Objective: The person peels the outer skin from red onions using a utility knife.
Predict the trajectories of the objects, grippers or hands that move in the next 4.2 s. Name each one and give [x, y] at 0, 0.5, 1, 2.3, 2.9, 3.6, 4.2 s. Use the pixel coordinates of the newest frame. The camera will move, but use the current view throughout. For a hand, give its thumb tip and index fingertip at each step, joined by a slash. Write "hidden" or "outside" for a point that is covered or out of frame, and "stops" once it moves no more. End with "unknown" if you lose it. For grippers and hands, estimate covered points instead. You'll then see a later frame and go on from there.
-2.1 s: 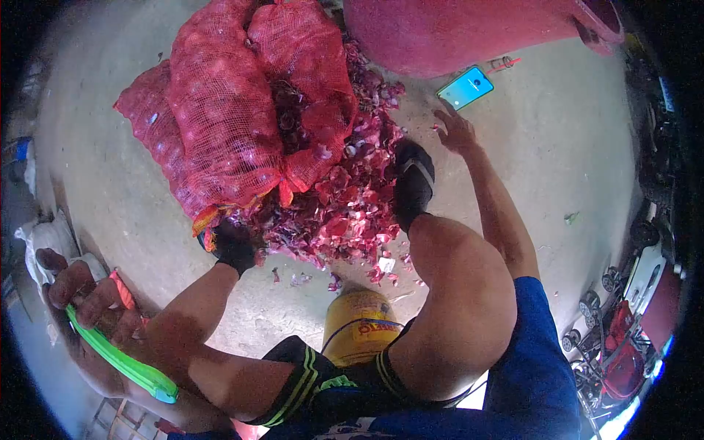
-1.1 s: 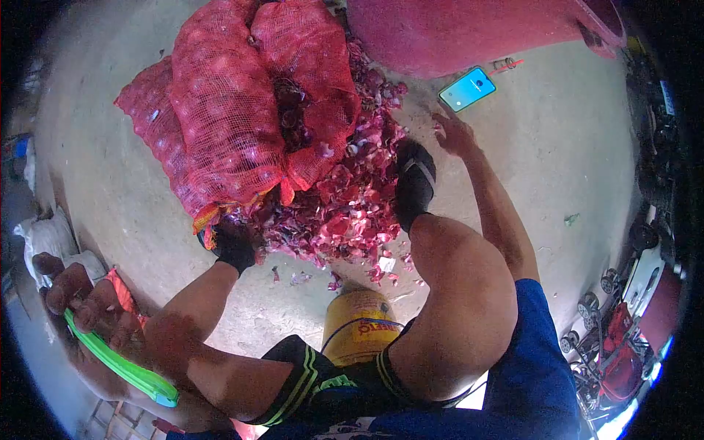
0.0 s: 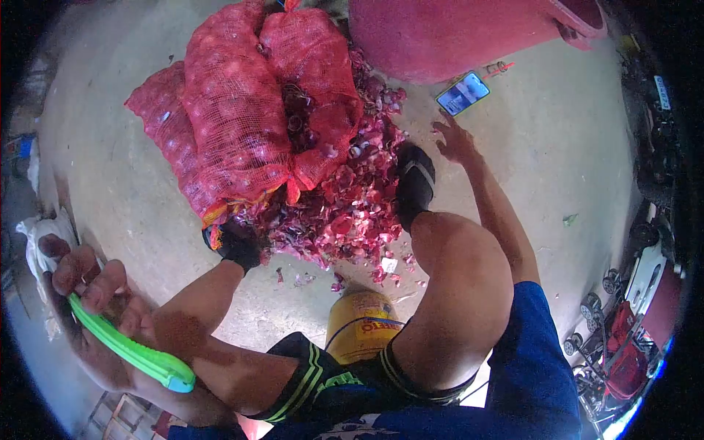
green utility knife: [128, 349] [125, 360] [121, 369] [115, 374] [116, 374] [115, 369] [114, 363]
left hand: [46, 294]/[52, 231] [46, 324]/[42, 267] [46, 320]/[40, 273] [238, 218]/[254, 215] [237, 219]/[252, 205] [236, 222]/[255, 212] [151, 250]/[171, 212]
right hand: [440, 142]/[433, 124] [434, 148]/[431, 132] [431, 145]/[426, 123] [440, 139]/[438, 119] [457, 136]/[456, 113] [461, 127]/[461, 105] [454, 127]/[455, 107]

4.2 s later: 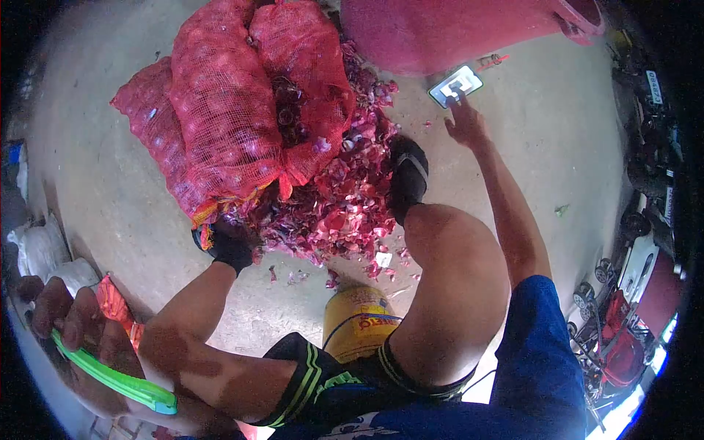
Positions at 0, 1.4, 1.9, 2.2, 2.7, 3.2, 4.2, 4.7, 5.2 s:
green utility knife: [110, 378] [101, 150] outside [452, 9] [292, 82] [278, 88] [214, 405] [153, 346] [137, 335]
red onion: hidden hidden hidden hidden hidden hidden [146, 379] [131, 340] [138, 344]
left hand: [141, 254]/[160, 212] [90, 257]/[116, 166] [261, 154]/[251, 127] [336, 131]/[331, 107] [308, 105]/[304, 92] [309, 125]/[305, 108] [184, 402]/[113, 353] [174, 365]/[98, 313] [181, 384]/[95, 288]
right hand: [447, 119]/[448, 99] [107, 207]/[101, 144] unknown

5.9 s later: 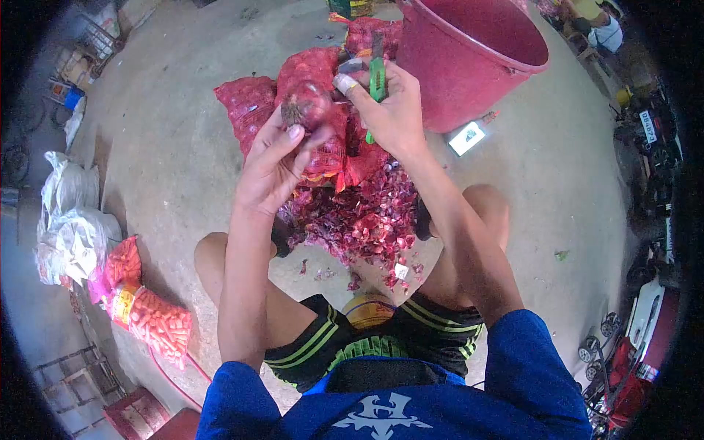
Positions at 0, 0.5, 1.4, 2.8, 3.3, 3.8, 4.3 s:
green utility knife: [376, 82] [350, 101] [348, 107] [337, 120] [342, 111] [352, 105] [335, 145]
red onion: [307, 106] [256, 100] [313, 123] [302, 119] [304, 120] [291, 115] [234, 105]
left hand: [290, 123]/[302, 98] [249, 103]/[244, 89] [307, 135]/[302, 93] [296, 128]/[289, 95] [296, 127]/[285, 98] [279, 110]/[284, 98] [222, 112]/[223, 101]
right hand: [340, 80]/[347, 77] [332, 114]/[336, 106] [316, 154]/[346, 103] [307, 132]/[338, 133] [314, 111]/[339, 133] [319, 106]/[345, 109] [344, 161]/[332, 142]

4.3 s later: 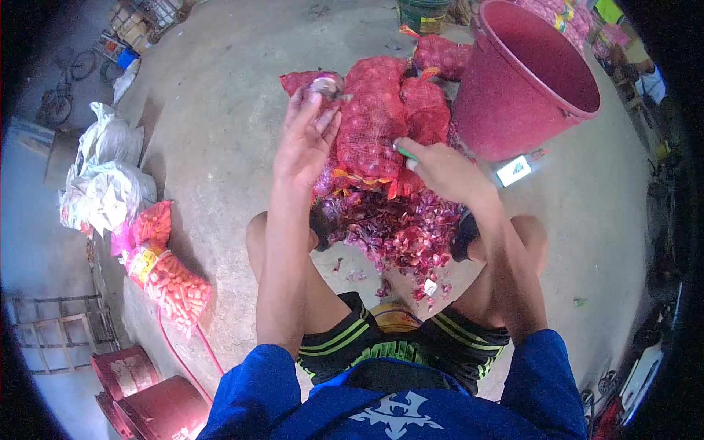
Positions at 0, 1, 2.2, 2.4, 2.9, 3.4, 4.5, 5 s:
green utility knife: [407, 153] [395, 122] [388, 115] [395, 108] [406, 123] [405, 118] [403, 131] [389, 107]
red onion: [323, 93] [360, 103] [360, 109] [364, 108] [357, 106] [364, 108] [360, 114] [364, 108]
left hand: [313, 97]/[311, 88] [378, 124]/[356, 83] [382, 125]/[351, 96] [381, 123]/[354, 92] [372, 125]/[351, 84] [373, 115]/[362, 86] [373, 131]/[355, 94] [373, 120]/[357, 90]
right hand: [413, 170]/[404, 150] [409, 139]/[399, 116] [401, 129]/[385, 95] [405, 115]/[392, 85] [409, 129]/[397, 86] [410, 131]/[396, 96] [406, 143]/[392, 105] [399, 121]/[385, 91]

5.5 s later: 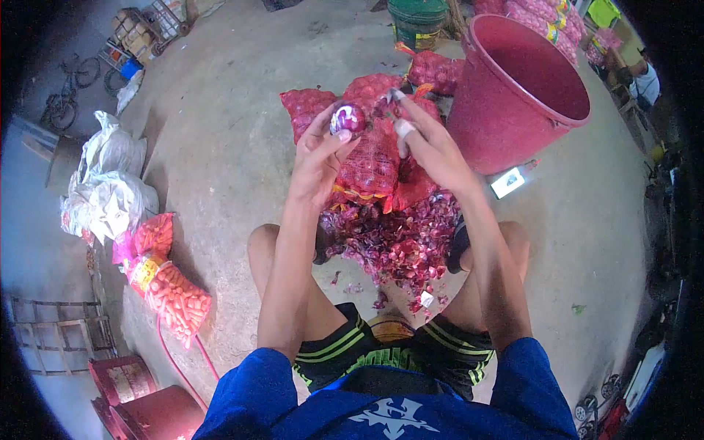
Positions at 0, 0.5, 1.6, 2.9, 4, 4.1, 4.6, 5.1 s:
green utility knife: [398, 113] [391, 138] [401, 107] [388, 137] [409, 129] [408, 108] [377, 146] [376, 139]
red onion: [348, 120] [354, 123] [356, 125] [333, 123] [355, 137] [345, 136] [340, 132] [340, 131]
left hand: [349, 134]/[342, 105] [364, 137]/[351, 108] [362, 132]/[351, 101] [357, 131]/[330, 112] [371, 154]/[343, 127] [365, 153]/[336, 123] [360, 145]/[337, 114] [351, 137]/[341, 115]
right hand: [400, 130]/[394, 105] [391, 148]/[380, 109] [405, 112]/[399, 95] [393, 146]/[393, 102] [404, 131]/[407, 103] [414, 118]/[417, 98] [387, 159]/[374, 118] [390, 153]/[373, 122]

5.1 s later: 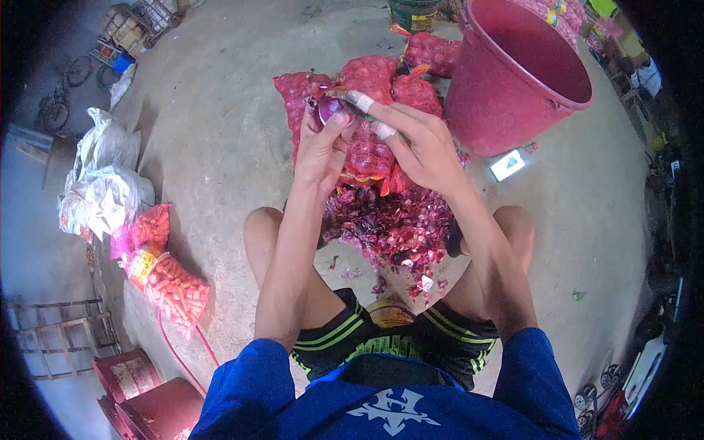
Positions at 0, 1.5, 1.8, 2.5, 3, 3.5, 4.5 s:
green utility knife: [368, 117] [407, 93] [412, 113] [422, 121] [388, 109] [386, 117] [390, 101]
red onion: [331, 110] [340, 98] [349, 105] [343, 126] [344, 104] [345, 105] [335, 97]
left hand: [342, 115]/[332, 94] [338, 109]/[329, 87] [340, 112]/[330, 90] [358, 137]/[327, 88] [333, 110]/[337, 95] [351, 113]/[343, 93] [332, 114]/[330, 95]
right hand: [384, 131]/[365, 98] [402, 101]/[401, 89] [410, 123]/[409, 112] [419, 125]/[406, 95] [396, 122]/[389, 95] [390, 126]/[380, 84] [393, 115]/[387, 85]

